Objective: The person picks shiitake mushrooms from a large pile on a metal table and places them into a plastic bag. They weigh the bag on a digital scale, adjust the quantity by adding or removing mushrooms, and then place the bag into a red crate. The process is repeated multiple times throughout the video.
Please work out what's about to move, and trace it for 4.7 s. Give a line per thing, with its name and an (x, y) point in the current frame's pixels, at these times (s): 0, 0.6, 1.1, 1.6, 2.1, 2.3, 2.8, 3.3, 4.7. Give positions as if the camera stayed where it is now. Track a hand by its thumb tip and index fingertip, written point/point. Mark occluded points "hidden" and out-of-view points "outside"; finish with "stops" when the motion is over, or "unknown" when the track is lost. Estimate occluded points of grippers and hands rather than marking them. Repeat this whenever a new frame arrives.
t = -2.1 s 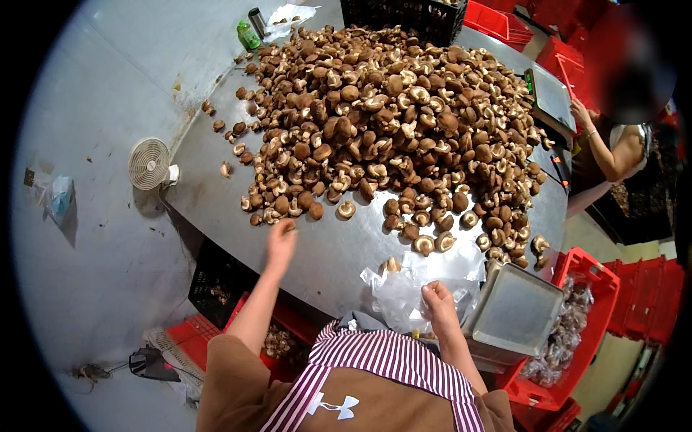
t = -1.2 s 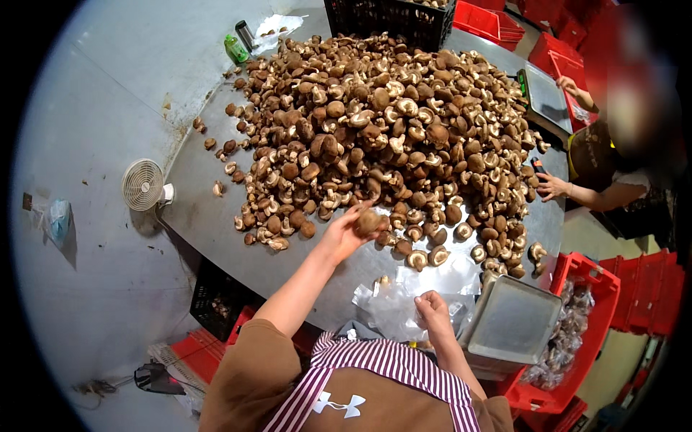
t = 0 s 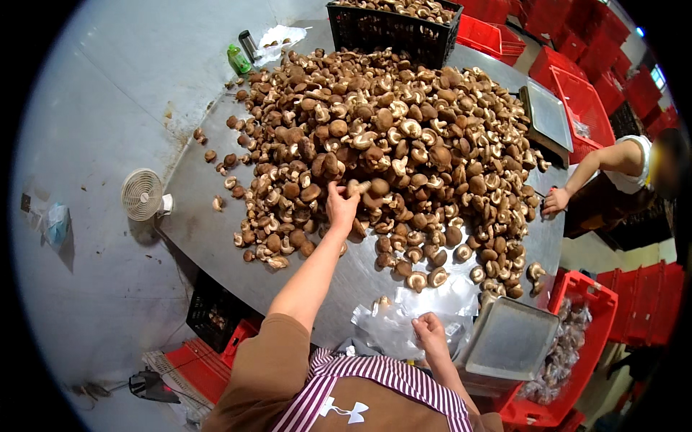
clear plastic bag: (391, 329) (396, 330) (398, 333) (397, 328) (391, 328) (390, 329) (409, 324) (402, 323) (402, 323)
shiitake mushroom: (355, 189) (375, 235) hidden hidden hidden hidden hidden hidden hidden
left hand: (354, 191)/(340, 185) (361, 207)/(389, 215) (392, 235)/(390, 224) (360, 186)/(337, 160) (387, 234)/(388, 222) (373, 172)/(355, 151) (373, 223)/(371, 217) (368, 161)/(367, 154) (359, 245)/(354, 231)
right hand: (413, 320)/(417, 324) (416, 321)/(420, 325) (415, 323)/(418, 329) (416, 320)/(419, 324) (414, 323)/(418, 327) (411, 316)/(415, 320) (438, 309)/(441, 314) (449, 277)/(450, 274) (401, 307)/(396, 311)

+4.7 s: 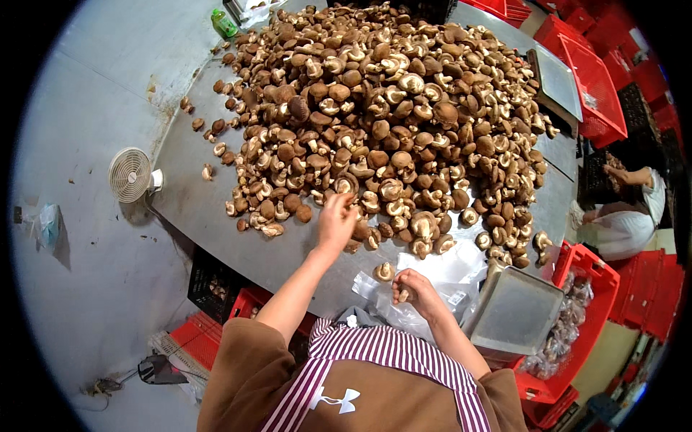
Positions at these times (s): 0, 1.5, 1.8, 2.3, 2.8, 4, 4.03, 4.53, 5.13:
handful of shiitake mushrooms: (401, 293) (410, 281) (404, 286) (403, 286) (397, 282) (401, 292) (401, 293) (412, 309) (427, 312)
left hand: (358, 209)/(351, 194) (400, 194)/(405, 186) (403, 161)/(386, 134) (392, 136)/(384, 117) (378, 147)/(376, 118) (371, 140)/(394, 153) (370, 147)/(392, 159) (394, 256)/(400, 263) (412, 296)/(394, 290)
right hand: (404, 275)/(398, 280) (418, 268)/(411, 259) (411, 275)/(404, 268) (411, 274)/(404, 266) (403, 271)/(396, 263) (410, 283)/(402, 271) (411, 284)/(402, 273) (432, 303)/(418, 288) (438, 322)/(435, 297)

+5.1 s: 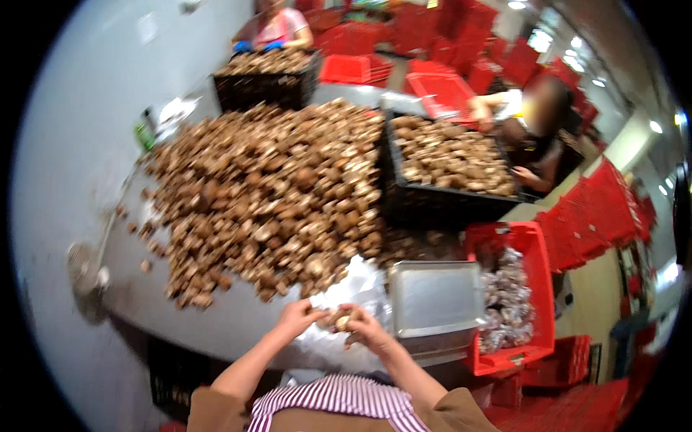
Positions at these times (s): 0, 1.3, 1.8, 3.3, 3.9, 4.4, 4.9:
clear plastic bag: (330, 346) (330, 346) (330, 346) (344, 335) (318, 342) (311, 328) (310, 339)
handful of shiitake mushrooms: (339, 321) (298, 329) (276, 387) hidden hidden hidden hidden
left hand: (322, 313)/(307, 315) (282, 312)/(306, 309) (258, 389)/(268, 379) (314, 327)/(314, 327) (281, 348)/(277, 341) (269, 322)/(269, 321) (275, 333)/(273, 325)
right hand: (347, 321)/(340, 306) (333, 316)/(332, 298) (319, 318)/(312, 310) (365, 322)/(371, 296) (354, 327)/(346, 318) (353, 335)/(359, 317) (337, 324)/(336, 317)

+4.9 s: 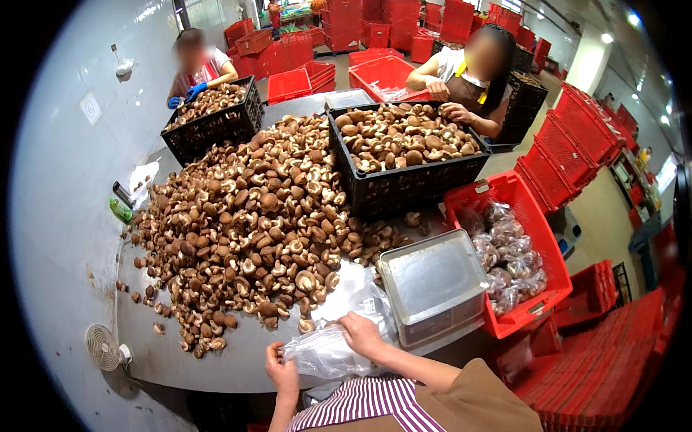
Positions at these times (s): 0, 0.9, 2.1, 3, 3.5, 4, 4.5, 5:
clear plastic bag: (324, 352) (319, 358) (290, 294) (290, 310) (298, 325) (302, 323) (353, 298) (447, 274)
large shiitake mushroom: (306, 281) (306, 281) hidden (299, 290) (326, 309) hidden hidden hidden
left hand: (289, 355)/(284, 348) (275, 373)/(282, 372) (256, 290)/(264, 291) (278, 305)/(279, 297) (271, 326)/(273, 319) (275, 335)/(279, 330) (326, 330)/(327, 313) (413, 297)/(406, 277)
right hand: (344, 331)/(340, 324) (349, 312)/(335, 314) (313, 256)/(307, 267) (299, 295)/(298, 284) (329, 313)/(325, 299) (332, 304)/(333, 301) (405, 255)/(399, 255) (485, 253)/(482, 245)

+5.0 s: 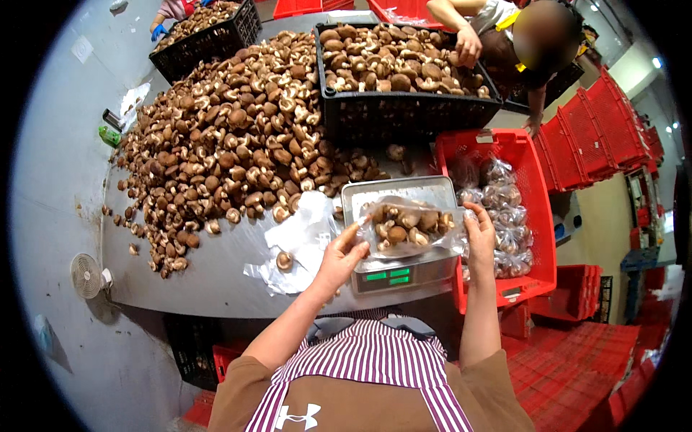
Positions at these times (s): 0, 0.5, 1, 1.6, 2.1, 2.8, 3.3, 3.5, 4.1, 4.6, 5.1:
clear plastic bag: (410, 227) (417, 233) (415, 228) (406, 225) (407, 226) (411, 233) (413, 227) (428, 224) (402, 237) stops
left hand: (365, 244)/(363, 218) (370, 252)/(368, 234) (399, 237)/(399, 230) (440, 231)/(440, 215) (427, 227)/(434, 208) (384, 189)/(353, 144) (381, 223)/(371, 222) (387, 230)/(390, 233) (367, 239)/(368, 233) (355, 224)/(359, 228) (348, 196)/(354, 190)
right hand: (466, 214)/(464, 203) (475, 229)/(484, 208) (472, 234)/(482, 211) (464, 234)/(468, 212) (464, 234)/(467, 213) (464, 237)/(477, 204) (456, 227)/(461, 223) (464, 215)/(456, 221) (404, 240)/(402, 233) (408, 234)/(398, 238) (391, 290)/(395, 278)

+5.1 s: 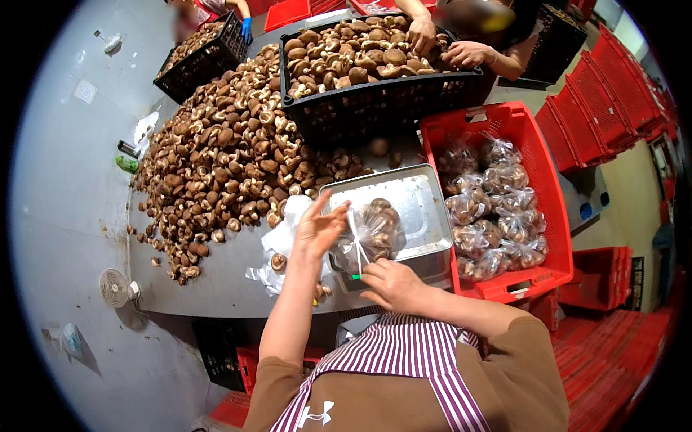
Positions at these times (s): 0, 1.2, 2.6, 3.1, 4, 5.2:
clear plastic bag: hidden (299, 245) (299, 245) (299, 245) (291, 243) (276, 246)
left hand: (318, 197)/(329, 191) (334, 287)/(336, 281) (295, 262)/(286, 249) (282, 274)/(276, 265) (324, 277)/(328, 274) (260, 259)/(260, 265)
right hand: (365, 289)/(369, 276) (383, 232)/(381, 223) (172, 333)/(183, 336) (237, 275)/(247, 289) (301, 243)/(301, 223) (264, 266)/(267, 261)

